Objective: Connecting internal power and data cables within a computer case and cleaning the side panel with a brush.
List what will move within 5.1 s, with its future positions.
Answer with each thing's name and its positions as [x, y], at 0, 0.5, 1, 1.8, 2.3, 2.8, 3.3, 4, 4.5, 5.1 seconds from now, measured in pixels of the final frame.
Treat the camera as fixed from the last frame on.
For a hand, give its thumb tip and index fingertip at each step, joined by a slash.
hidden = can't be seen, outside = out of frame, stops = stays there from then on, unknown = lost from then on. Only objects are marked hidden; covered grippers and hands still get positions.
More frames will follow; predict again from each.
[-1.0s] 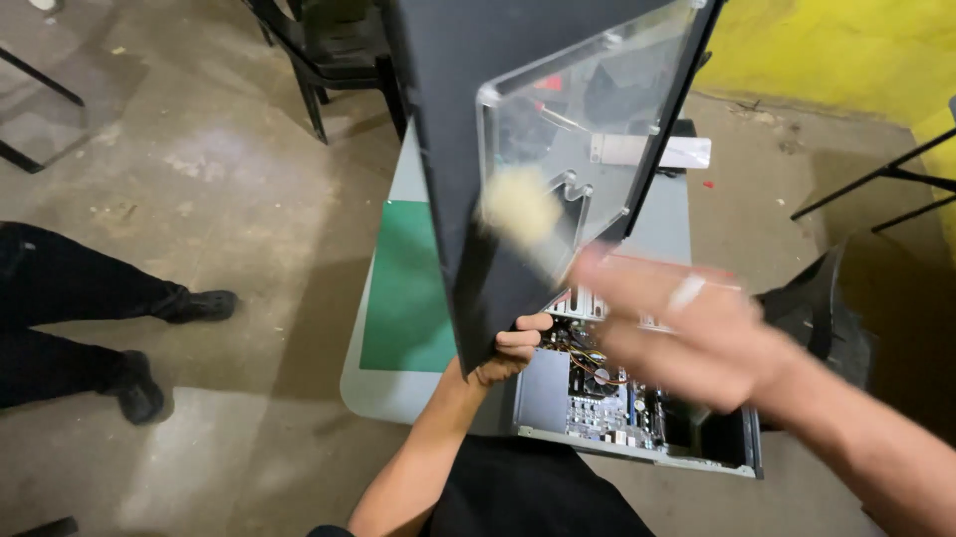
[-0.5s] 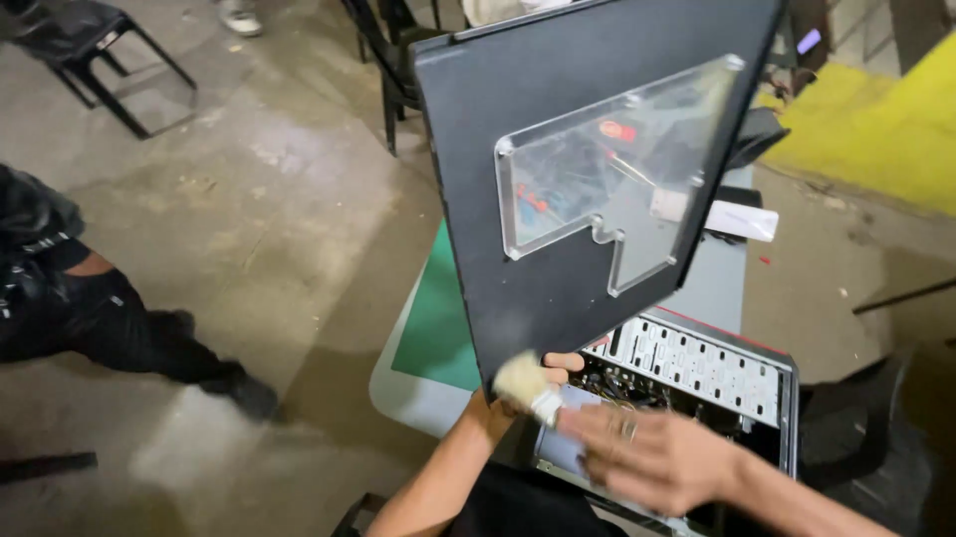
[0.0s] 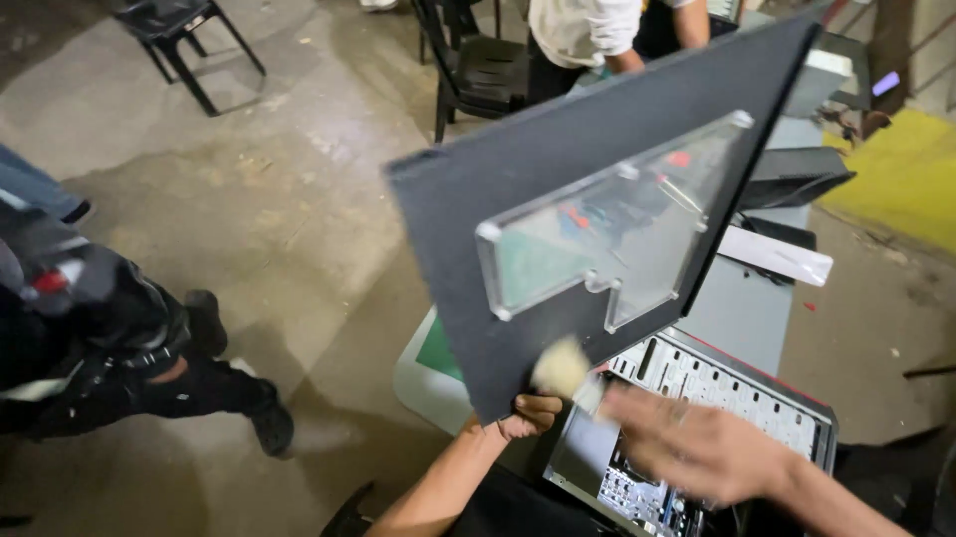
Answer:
black computer side panel with clear window: [597, 224] [541, 262] [484, 288] [436, 325] [453, 308] [435, 279] [414, 274] [460, 253] [474, 301] [408, 368]
paintbrush with pale bristles: [600, 400] [619, 382] [668, 241] [560, 214] [446, 432] [453, 424] [495, 355] [526, 407] [564, 314] [570, 256]
left hand: [537, 367]/[535, 380] [520, 373]/[515, 390] [511, 369]/[569, 364] [462, 407]/[505, 379] [453, 424]/[456, 428] [439, 456]/[448, 435] [435, 409]/[443, 432] [445, 390]/[470, 371] [438, 408]/[474, 371] [415, 398]/[440, 400]
right hand: [654, 459]/[617, 409] [669, 427]/[637, 406] [693, 280]/[677, 266] [569, 301]/[551, 272] [486, 388]/[498, 402] [500, 440]/[480, 405] [528, 386]/[509, 382] [556, 450]/[543, 415] [581, 354]/[572, 352] [617, 320]/[577, 300]

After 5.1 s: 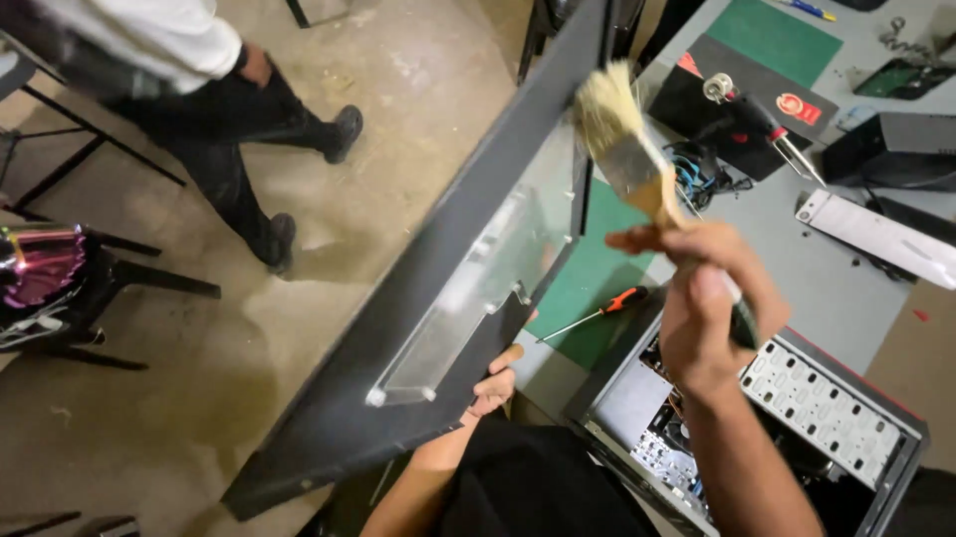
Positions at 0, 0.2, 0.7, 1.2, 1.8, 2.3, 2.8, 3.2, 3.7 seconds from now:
black computer side panel with clear window: [463, 291] [437, 277] [440, 276] [427, 252] [419, 210] [445, 205] [408, 195] [433, 174] [421, 166]
paintbrush with pale bristles: [657, 197] [618, 241] [626, 257] [622, 273] [551, 321] [539, 380] [599, 330] [550, 340] [533, 312]
left hand: [466, 321]/[490, 327] [475, 335]/[491, 342] [491, 339]/[525, 327] [490, 340]/[533, 324] [469, 336]/[505, 316] [489, 317]/[524, 300] [448, 287]/[454, 281] [433, 289]/[451, 269] [426, 273]/[449, 254]
right hand: [697, 273]/[654, 247] [645, 267]/[616, 261] [658, 292]/[628, 279] [643, 306]/[614, 298] [596, 372]/[567, 365] [575, 395]/[554, 387] [595, 350]/[593, 337] [548, 361]/[545, 349] [519, 345]/[524, 327]

